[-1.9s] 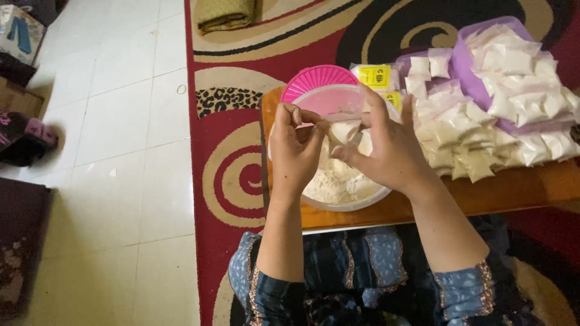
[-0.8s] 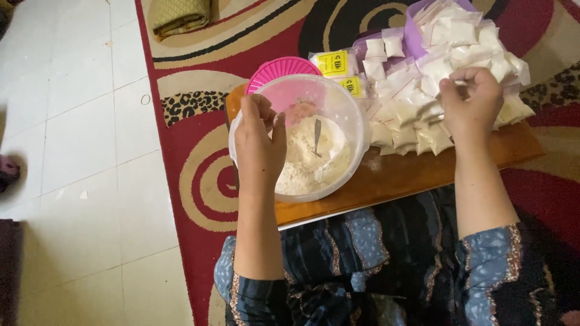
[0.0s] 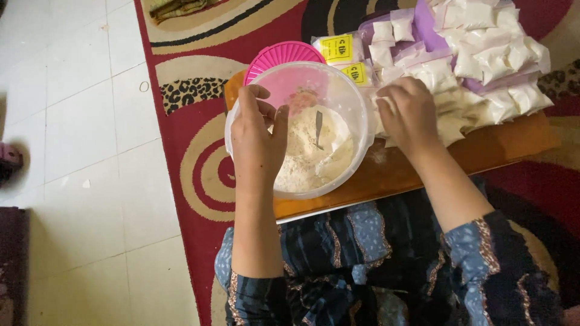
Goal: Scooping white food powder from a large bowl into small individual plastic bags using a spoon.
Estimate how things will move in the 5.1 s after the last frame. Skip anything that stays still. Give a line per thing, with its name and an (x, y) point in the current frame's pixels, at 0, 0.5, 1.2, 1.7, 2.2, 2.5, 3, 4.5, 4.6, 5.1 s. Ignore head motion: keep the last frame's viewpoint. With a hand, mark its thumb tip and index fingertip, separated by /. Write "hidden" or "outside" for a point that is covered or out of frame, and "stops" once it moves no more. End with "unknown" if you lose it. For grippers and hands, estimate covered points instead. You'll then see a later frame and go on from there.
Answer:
small clear zip bag: hidden hidden (370, 81) (314, 100) (299, 112) (297, 110) (299, 118) (292, 125) stops
left hand: (281, 110)/(263, 93) (279, 112)/(262, 94) (283, 113)/(268, 98) (288, 103)/(285, 93) (281, 110)/(280, 107) (282, 113)/(279, 103) (286, 117)/(284, 103) (282, 118)/(283, 114) stops
right hand: (377, 100)/(380, 95) (358, 104)/(365, 106) (389, 63)/(392, 62) (333, 74)/(337, 72) (305, 107)/(310, 89) (304, 109)/(309, 96) (307, 108)/(304, 101) (302, 125)/(300, 105) (301, 127)/(300, 104) (308, 125)/(301, 108)

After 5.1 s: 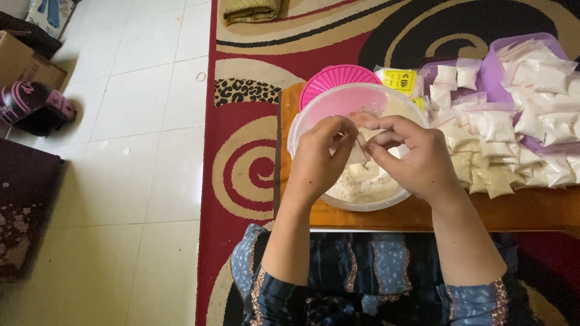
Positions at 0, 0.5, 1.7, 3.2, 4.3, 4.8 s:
small clear zip bag: (359, 146) (363, 146) (366, 135) (366, 144) (341, 130) (338, 126)
long metal spoon: (364, 165) (364, 165) (364, 165) hidden (361, 159) (368, 124)
left hand: (350, 137)/(356, 133) (358, 152)/(359, 149) (352, 148)/(361, 135) (373, 158)/(358, 140) (362, 134)/(340, 122) (357, 129)/(339, 117)
right hand: (373, 147)/(371, 130) (373, 147)/(372, 133) (367, 144)/(371, 146) (365, 157)/(368, 153) (379, 146)/(379, 149) (380, 121)/(374, 113)

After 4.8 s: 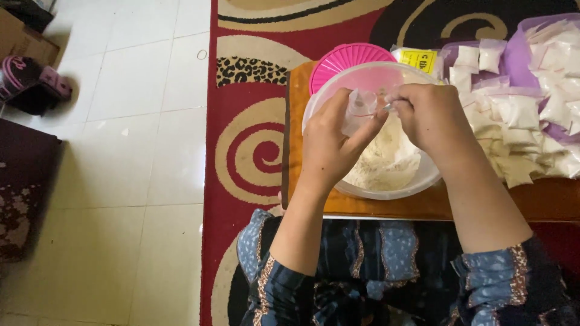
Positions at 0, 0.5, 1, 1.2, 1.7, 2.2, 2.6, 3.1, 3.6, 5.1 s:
small clear zip bag: (362, 109) (361, 107) (379, 113) (380, 117) (377, 122) (371, 110) (354, 105) stops
long metal spoon: (388, 108) (394, 105) (451, 76) (473, 72) (433, 107) (444, 94) (392, 98) (393, 105) (400, 100) (435, 86)
left hand: (384, 112)/(362, 99) (384, 112)/(361, 102) (392, 126)/(367, 107) (393, 130)/(369, 105) (393, 138)/(373, 105) (387, 117)/(362, 115) (382, 108)/(365, 93) (382, 111)/(364, 104) (386, 112)/(360, 112) (379, 109)/(357, 114)
right hand: (401, 105)/(395, 95) (407, 99)/(402, 93) (515, 59)/(508, 49) (570, 41)/(559, 35) (497, 89)/(488, 73) (517, 108)/(504, 101) (407, 97)/(402, 86) (393, 108)/(389, 100) (413, 95)/(412, 86) (491, 79)/(486, 74)

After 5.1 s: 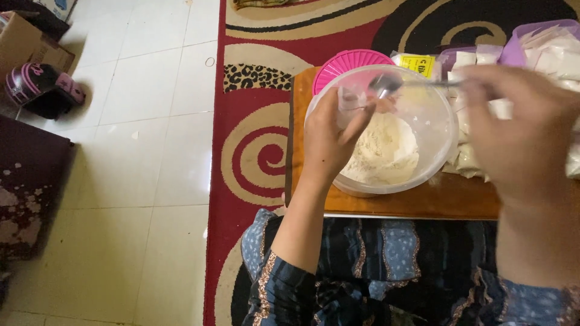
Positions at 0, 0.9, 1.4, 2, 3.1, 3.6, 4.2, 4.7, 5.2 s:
small clear zip bag: (353, 102) (357, 105) (361, 109) (371, 116) (353, 110) (357, 108) (360, 112) (367, 118) (361, 109)
long metal spoon: (426, 83) (395, 108) (412, 102) (459, 88) (387, 109) (391, 111) (429, 98) (452, 91) (413, 107)
left hand: (373, 105)/(354, 110) (382, 113)/(353, 115) (382, 115)/(356, 112) (391, 132)/(361, 116) (375, 114)/(366, 114) (383, 120)/(362, 110) (384, 119)/(358, 116) (392, 132)/(363, 119) (384, 115)/(360, 112)
right hand: (477, 76)/(473, 71) (388, 115)/(387, 106) (428, 93)/(425, 82) (510, 70)/(517, 56) (396, 111)/(387, 100) (393, 115)/(391, 108) (467, 85)/(461, 75) (512, 72)/(507, 65) (463, 125)/(461, 126)

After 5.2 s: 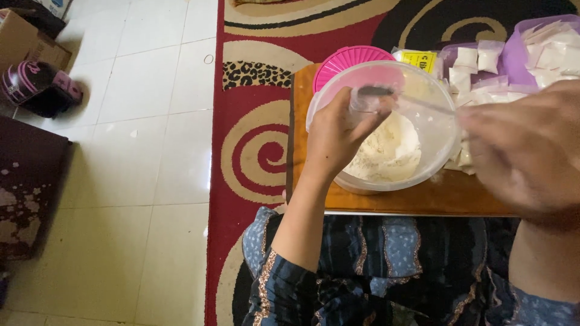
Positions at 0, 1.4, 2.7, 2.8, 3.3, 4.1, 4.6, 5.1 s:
small clear zip bag: (364, 104) (355, 105) (360, 105) (355, 103) (359, 107) (359, 107) (370, 116) (373, 120)
long metal spoon: (417, 101) (403, 101) (449, 73) (424, 99) (388, 113) (396, 108) (466, 89) (424, 114)
left hand: (388, 110)/(364, 108) (383, 111)/(361, 115) (383, 111)/(362, 102) (375, 102)/(358, 108) (384, 116)/(353, 107) (386, 118)/(354, 112) (391, 134)/(361, 118) (389, 141)/(369, 115)
right hand: (468, 119)/(466, 120) (417, 93)/(412, 85) (512, 72)/(510, 67) (466, 89)/(459, 79) (396, 117)/(393, 120) (410, 97)/(408, 89) (522, 72)/(524, 63) (476, 103)/(472, 99)

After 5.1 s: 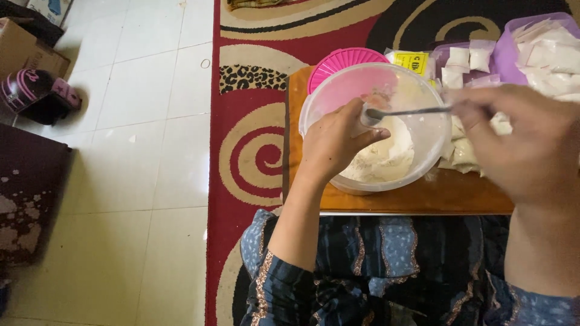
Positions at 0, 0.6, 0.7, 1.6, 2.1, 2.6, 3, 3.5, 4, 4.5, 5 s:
small clear zip bag: (368, 118) (351, 102) (352, 101) (350, 103) (364, 110) (370, 115) (364, 109) (353, 104) (351, 105) (352, 107) (364, 113)
long metal spoon: (417, 111) (400, 111) (387, 112) (383, 110) (429, 80) (431, 98) (410, 107) (385, 106) (375, 112) (382, 111) (425, 84)
left hand: (384, 138)/(365, 114) (366, 104)/(358, 104) (370, 106)/(357, 103) (378, 110)/(350, 107) (386, 124)/(351, 113) (387, 135)/(362, 114) (386, 122)/(354, 113) (378, 113)/(355, 98) (376, 115)/(353, 105) (378, 115)/(352, 112) (385, 126)/(351, 116)
right hand: (467, 100)/(463, 96) (428, 99)/(422, 87) (405, 105)/(396, 92) (388, 103)/(387, 93) (477, 56)/(478, 45) (487, 75)/(482, 64) (460, 118)/(455, 118) (392, 104)/(382, 94) (381, 113)/(370, 100) (391, 104)/(387, 96) (472, 62)/(467, 50)

